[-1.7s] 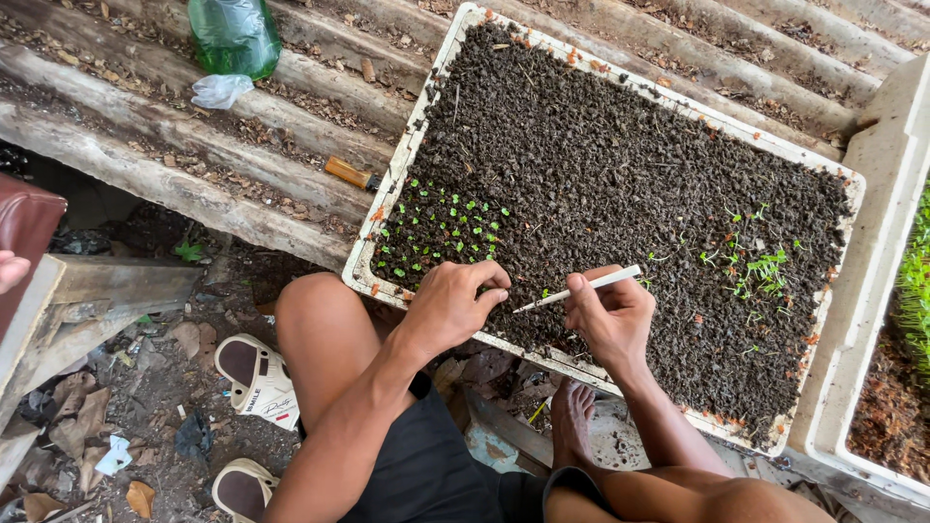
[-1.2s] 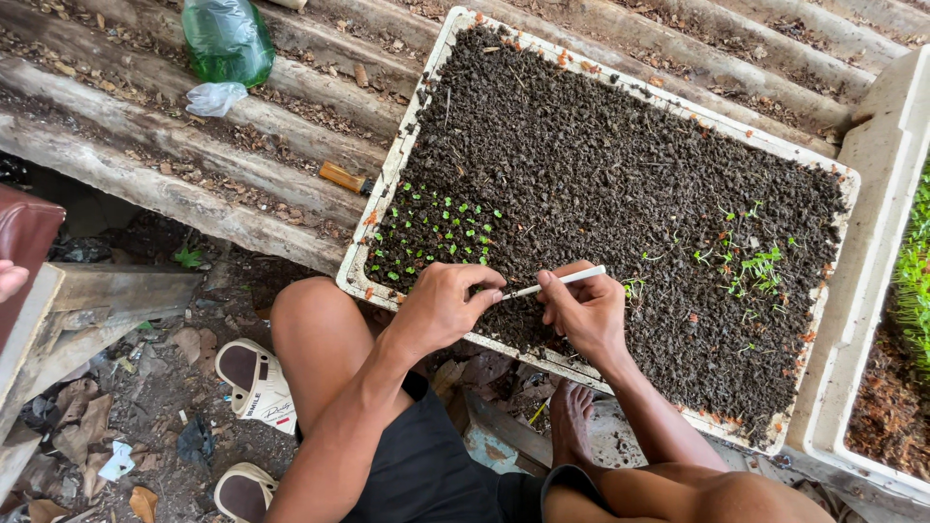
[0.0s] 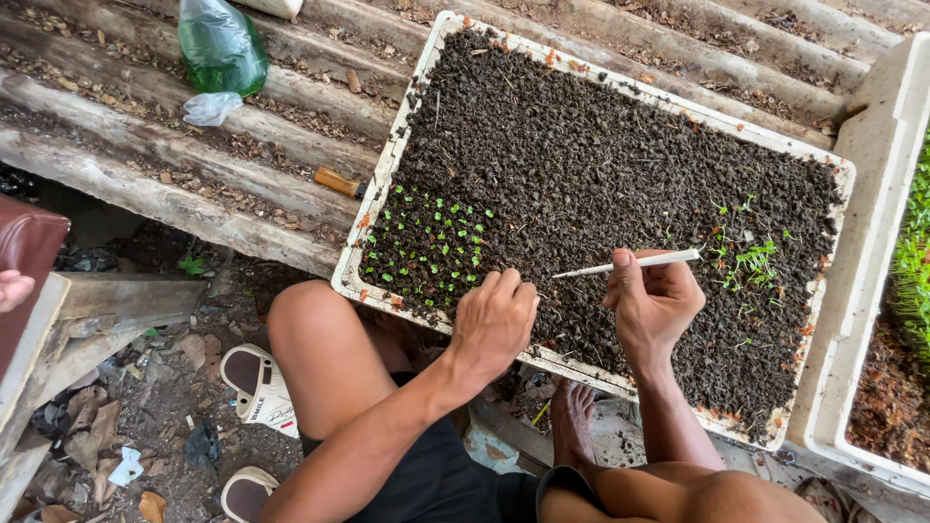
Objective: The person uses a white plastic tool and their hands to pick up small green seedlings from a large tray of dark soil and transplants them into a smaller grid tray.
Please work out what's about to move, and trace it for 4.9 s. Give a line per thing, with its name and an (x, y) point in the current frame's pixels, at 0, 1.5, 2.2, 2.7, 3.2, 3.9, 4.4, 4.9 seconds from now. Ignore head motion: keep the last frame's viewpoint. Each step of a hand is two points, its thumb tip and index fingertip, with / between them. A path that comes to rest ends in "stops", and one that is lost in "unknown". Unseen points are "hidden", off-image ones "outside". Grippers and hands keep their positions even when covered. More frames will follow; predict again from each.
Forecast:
white pointed plastic tool: (628, 264) (564, 278) (542, 278) (547, 280) (541, 279) (755, 297) (757, 306) (650, 288)
small green seedling: hidden hidden hidden hidden hidden (629, 286) (639, 286) (510, 268)
left hand: (530, 299)/(529, 298) (488, 266)/(481, 271) (490, 273)/(488, 276) (483, 264)/(480, 265) (481, 261)/(482, 261) (586, 292)/(573, 298) (631, 292)/(628, 294) (499, 263)/(502, 265)
right hand: (618, 251)/(620, 261) (565, 269)/(563, 275) (525, 270)/(528, 285) (530, 271)/(538, 278) (530, 272)/(532, 282) (774, 290)/(756, 302) (780, 293)/(765, 303) (655, 272)/(648, 285)

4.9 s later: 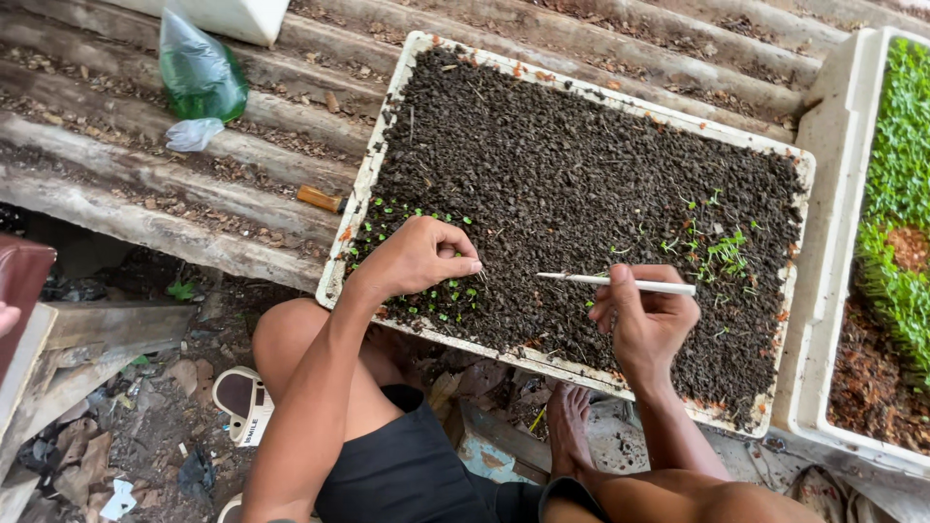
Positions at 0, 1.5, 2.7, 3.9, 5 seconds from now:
white pointed plastic tool: (616, 282) (527, 272) (513, 261) (545, 271) (527, 246)
small green seedling: (482, 272) (458, 254) (467, 267) hidden (467, 267)
left hand: (472, 267)/(475, 269) (461, 257)/(464, 259) (459, 286)/(464, 283) (465, 256)/(469, 258) (458, 244)/(468, 241)
right hand: (619, 266)/(615, 279) (516, 265)/(520, 275) (501, 255)/(507, 262) (539, 260)/(542, 271) (522, 232)/(522, 247)

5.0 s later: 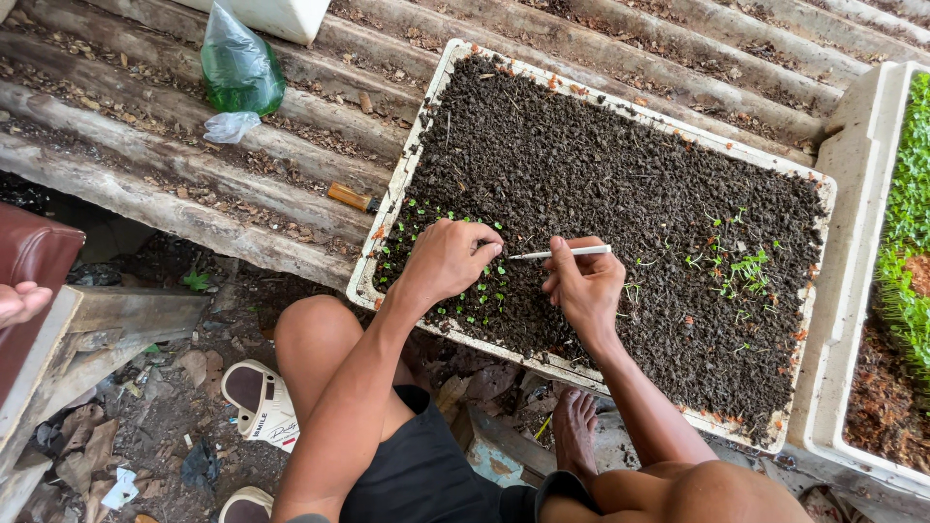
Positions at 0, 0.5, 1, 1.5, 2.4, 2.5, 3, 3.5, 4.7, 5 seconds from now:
white pointed plastic tool: (561, 253) (568, 257) (584, 267) (753, 293) (691, 265) (658, 255) (578, 225) (567, 225) (724, 254) (735, 264)
small green seedling: hidden hidden hidden (633, 290) (545, 232) (527, 230) (509, 235) (505, 244) hidden hidden
small green seedling: hidden hidden hidden hidden hidden hidden hidden hidden (621, 314) (590, 288)
left hand: (494, 248)/(502, 245) (485, 248)/(492, 245) (487, 246)/(493, 245) (618, 293)/(612, 291) (536, 231)/(536, 228) (519, 228)/(518, 223) (501, 230)/(501, 232) (498, 240)/(498, 244) (596, 306)/(590, 302) (607, 316)/(598, 320)
right hand: (557, 239)/(555, 254) (561, 247)/(561, 259) (576, 257)/(578, 267) (776, 283)/(758, 293) (698, 249)/(688, 263) (663, 241)/(655, 253) (585, 203)/(580, 219) (570, 205)/(569, 220) (737, 235)/(725, 249) (750, 246)/(738, 261)

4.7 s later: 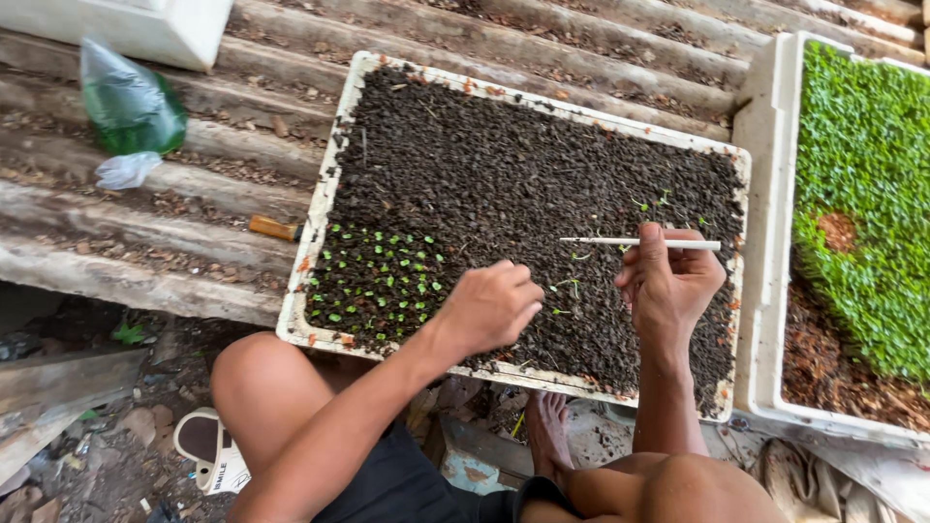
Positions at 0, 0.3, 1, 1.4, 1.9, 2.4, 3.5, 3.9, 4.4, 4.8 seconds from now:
white pointed plastic tool: (641, 243) (652, 252) (527, 229) (498, 226) (480, 222) (506, 222) (633, 273) (518, 310) (491, 318) (472, 338)
small green seedling: (559, 311) (526, 290) (447, 241) (438, 245) hidden hidden hidden hidden hidden hidden
small green seedling: hidden hidden hidden hidden hidden hidden (502, 314) (437, 335) (437, 343) (438, 345)
left hand: (535, 307)/(529, 303) (548, 313)/(540, 319) (441, 232)/(444, 232) (436, 232)/(439, 233) (426, 236)/(432, 236) (439, 234)/(442, 232) (498, 309)/(500, 307) (431, 333)/(433, 336) (437, 338)/(441, 341) (426, 322)/(432, 325)
right hand: (650, 224)/(642, 238) (663, 233)/(655, 248) (532, 210)/(529, 223) (500, 210)/(500, 221) (464, 216)/(472, 233) (487, 216)/(503, 224) (641, 255)/(634, 272) (521, 295)/(518, 306) (481, 309)/(484, 320) (450, 342)/(457, 341)

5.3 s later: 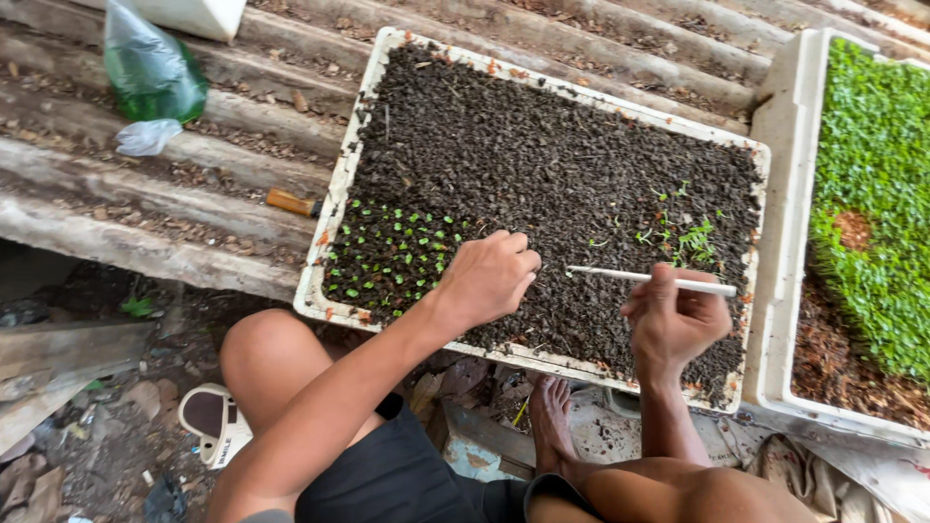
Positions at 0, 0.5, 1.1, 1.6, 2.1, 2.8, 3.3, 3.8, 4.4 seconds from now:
white pointed plastic tool: (651, 279) (693, 282) (606, 284) (531, 300) (516, 295) (533, 311) (714, 300) (658, 292) (531, 288)
left hand: (531, 279)/(525, 273) (567, 273)/(568, 276) (470, 309)/(458, 317) (458, 297)/(454, 303) (472, 265)/(470, 273) (493, 260)/(490, 257) (587, 246)/(579, 246) (508, 275)/(499, 276) (464, 285)/(459, 288)
right hand: (657, 263)/(652, 277) (710, 269)/(696, 280) (604, 273)/(605, 283) (528, 297)/(526, 299) (503, 294)/(506, 302) (510, 313)/(526, 309) (726, 284)/(716, 301) (664, 277)/(658, 289) (534, 280)/(531, 286)

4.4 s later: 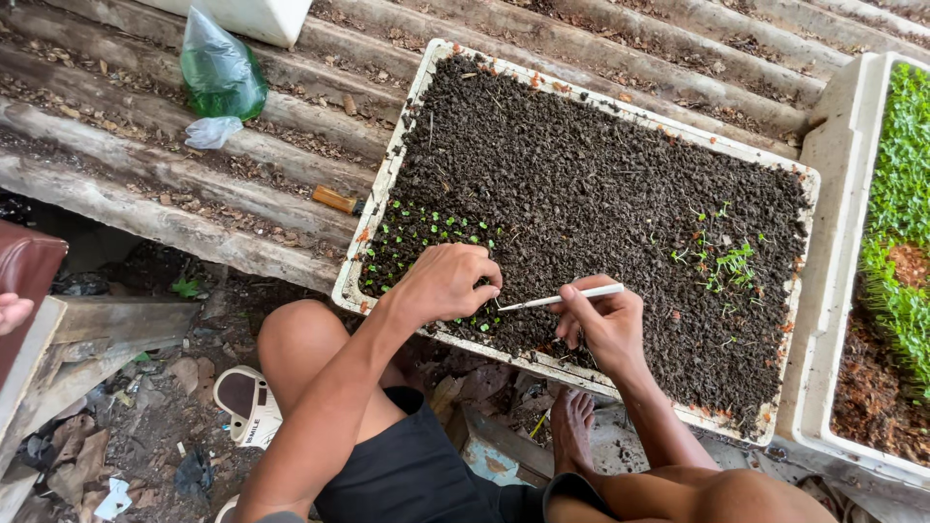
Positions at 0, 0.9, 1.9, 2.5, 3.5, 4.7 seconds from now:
white pointed plastic tool: (562, 298) (553, 292) (832, 336) (733, 310) (561, 288) (557, 286)
left hand: (495, 290)/(490, 292) (490, 276)/(491, 277) (629, 233)/(647, 242) (550, 274)/(551, 272) (480, 279)/(489, 273) (476, 274)/(487, 269)
right hand: (566, 290)/(562, 296) (545, 287)/(549, 294) (871, 333)/(844, 338) (756, 295)/(743, 308) (570, 278)/(564, 284) (550, 277)/(551, 289)

